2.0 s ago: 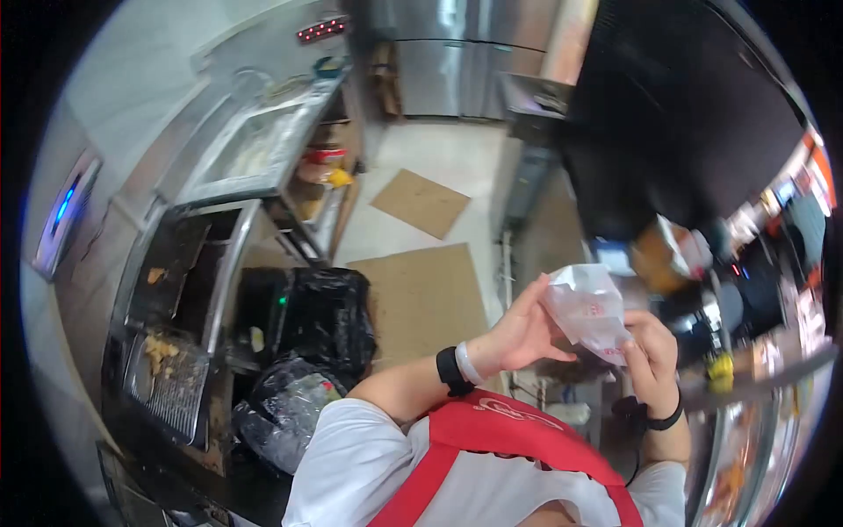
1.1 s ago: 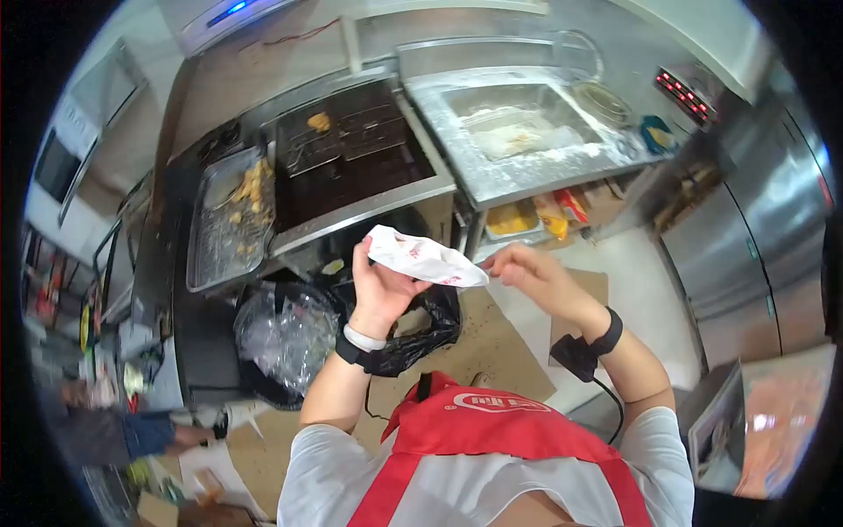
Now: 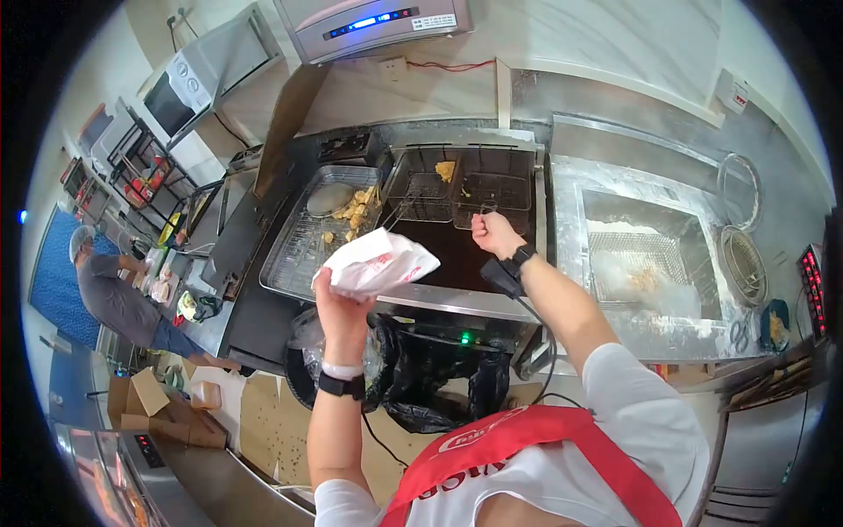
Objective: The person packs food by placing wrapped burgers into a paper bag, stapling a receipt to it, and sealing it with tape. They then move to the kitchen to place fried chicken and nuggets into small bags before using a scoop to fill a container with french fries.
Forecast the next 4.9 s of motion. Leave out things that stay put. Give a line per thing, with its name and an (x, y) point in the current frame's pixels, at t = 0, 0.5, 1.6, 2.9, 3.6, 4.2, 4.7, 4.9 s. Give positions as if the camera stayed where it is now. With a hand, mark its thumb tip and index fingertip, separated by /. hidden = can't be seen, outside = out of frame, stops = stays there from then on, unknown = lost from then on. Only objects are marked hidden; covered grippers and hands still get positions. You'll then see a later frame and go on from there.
white and red paper fry bag: (378, 263) (478, 220) (515, 359) hidden hidden hidden hidden hidden
wire fryer basket: (493, 199) (499, 235) (504, 268) stops
left hand: (325, 270)/(344, 258) (477, 209)/(465, 194) (480, 308)/(522, 318) unknown
right hand: (482, 216)/(478, 217) (506, 276)/(499, 278) (563, 370)/(562, 372) unknown

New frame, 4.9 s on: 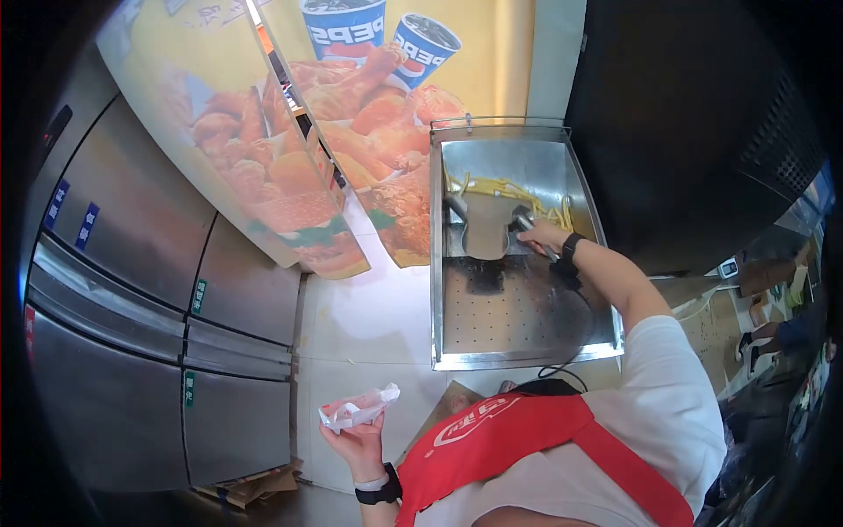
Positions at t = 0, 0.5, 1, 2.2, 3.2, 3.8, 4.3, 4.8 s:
white and red paper fry bag: (358, 408) (371, 405) (383, 397) (481, 432) (666, 475) (615, 477) (384, 430) (351, 436)
metal fry scoop: (486, 224) (490, 221) (493, 212) (640, 388) outside (709, 513) (538, 275) (504, 235)
scoopful of french fries: (491, 188) (497, 181) hidden (625, 345) outside hidden hidden hidden
small pile of french fries: (558, 215) (558, 215) (558, 215) (558, 215) (558, 215) (558, 215) (558, 215) (545, 236)
left hand: (320, 415)/(335, 401) (326, 415)/(344, 395) (336, 404)/(354, 387) (476, 399)/(499, 401) (657, 491)/(681, 452) (618, 432)/(630, 448) (334, 408)/(367, 405) (307, 431)/(333, 421)
right hand: (518, 239)/(531, 243) (519, 228)/(531, 229) (526, 216)/(537, 211) (649, 442)/(655, 443) unknown

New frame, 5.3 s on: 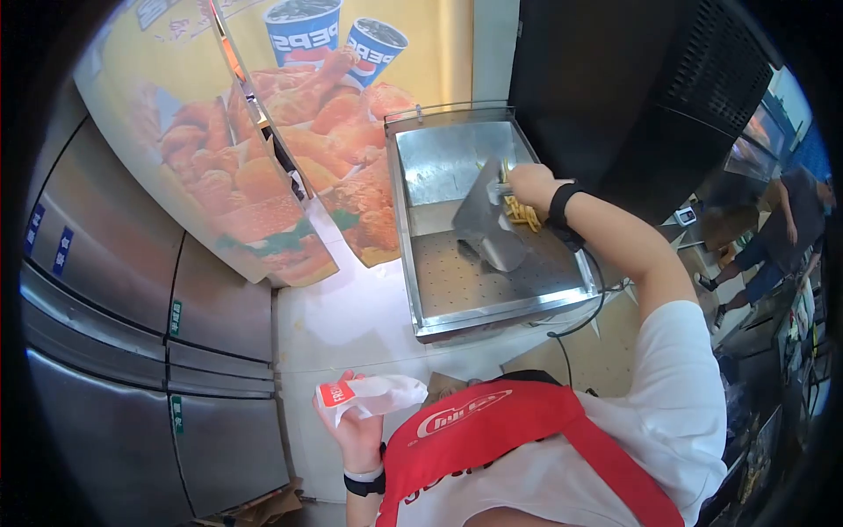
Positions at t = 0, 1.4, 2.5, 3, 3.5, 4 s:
white and red paper fry bag: (370, 397) (350, 430) (235, 243) (270, 156) (254, 115) (324, 68)
metal fry scoop: (486, 219) (459, 219) (459, 219) (459, 219) hidden hidden
small pile of french fries: (520, 211) hidden (509, 188) (509, 188) hidden hidden
yellow curtain panel with Pepsi cups print: (337, 112) (337, 112) (258, 65) (276, 28) (431, 122) (412, 41)
yellow curtain panel with chicken and burger print: (198, 152) (198, 152) (198, 152) (191, 81) hidden hidden
left hand: (316, 392)/(344, 376) (292, 404)/(326, 402) (210, 231)/(230, 228) (254, 137)/(270, 140) (237, 107)/(250, 108) (310, 62)/(322, 62)
right hand: (521, 183)/(522, 183) (469, 189)/(476, 183) (287, 178)/(288, 179) (318, 132)/(319, 133) (402, 179)/(398, 182) (411, 99)/(411, 101)

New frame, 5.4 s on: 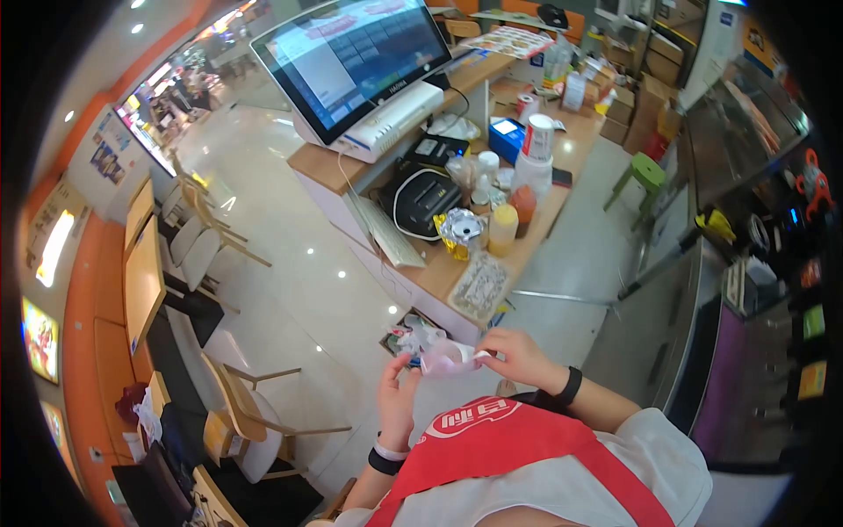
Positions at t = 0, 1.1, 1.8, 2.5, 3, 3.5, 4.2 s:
white and red paper fry bag: (449, 358) (475, 315) (462, 322) (456, 325) (453, 332) (450, 333) (448, 337)
left hand: (412, 368)/(407, 357) (443, 328)/(440, 326) (438, 332)/(436, 328) (430, 333)/(430, 330) (427, 341)/(426, 339) stops
right hand: (483, 360)/(481, 353) (505, 292)/(508, 288) (489, 301)/(491, 297) (486, 308)/(488, 301) (483, 315)/(488, 308) (481, 318)/(488, 311) (482, 322)/(484, 316)

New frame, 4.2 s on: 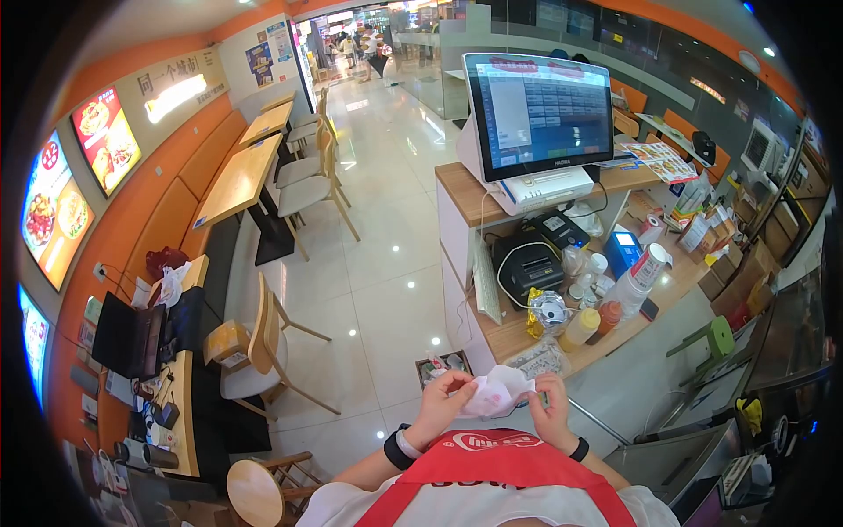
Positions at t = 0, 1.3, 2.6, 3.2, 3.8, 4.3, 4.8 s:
white and red paper fry bag: (497, 391) (517, 400) (524, 406) (468, 366) (470, 384) (497, 468) outside
left hand: (473, 385)/(473, 383) (493, 397)/(492, 393) (504, 394)/(503, 391) (429, 356)/(451, 366) (452, 351)/(477, 368) (496, 428)/(514, 449) outside
right hand: (529, 395)/(534, 391) (548, 399)/(554, 397) (555, 411)/(564, 411) (490, 403)/(497, 403) (467, 433)/(477, 432) (466, 502)/(484, 508) outside

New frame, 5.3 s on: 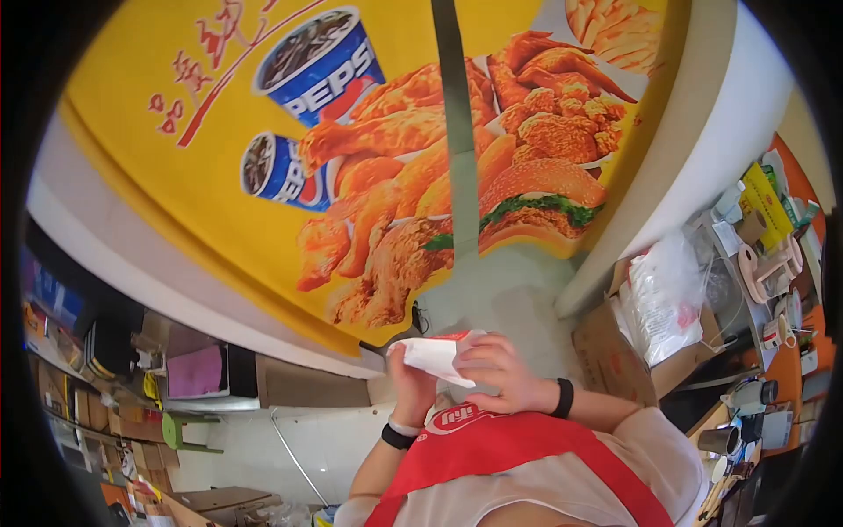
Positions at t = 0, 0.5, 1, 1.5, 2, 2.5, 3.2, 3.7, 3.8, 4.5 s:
white and red paper fry bag: (439, 357) (476, 222) (411, 130) (399, 101) (356, 80) (309, 99) (248, 134) (235, 141) (233, 143) (224, 146)
scoopful of french fries: hidden hidden hidden hidden hidden (260, 119) (260, 119) (260, 119) (263, 114) (252, 104)
yellow curtain panel with Pepsi cups print: (310, 152) (327, 87) (281, 161) hidden hidden hidden hidden hidden hidden hidden
yellow curtain panel with chicken and burger print: (560, 132) (581, 117) (652, 166) hidden hidden hidden hidden hidden hidden hidden
left hand: (398, 344)/(419, 337) (441, 187)/(463, 190) (387, 129)/(400, 127) (379, 102)/(391, 99) (341, 83)/(351, 80) (299, 102)/(303, 102) (241, 136)/(243, 137) (230, 139)/(231, 145) (228, 141)/(230, 146) (220, 145)/(222, 149)
right hand: (472, 393)/(465, 376) (509, 173)/(508, 164) (551, 79)/(555, 73) (472, 56)/(471, 55) (392, 60)/(392, 62) (312, 81)/(312, 83) (248, 114)/(247, 120) (243, 121)/(240, 127) (245, 117)/(243, 120) (241, 115)/(241, 113)

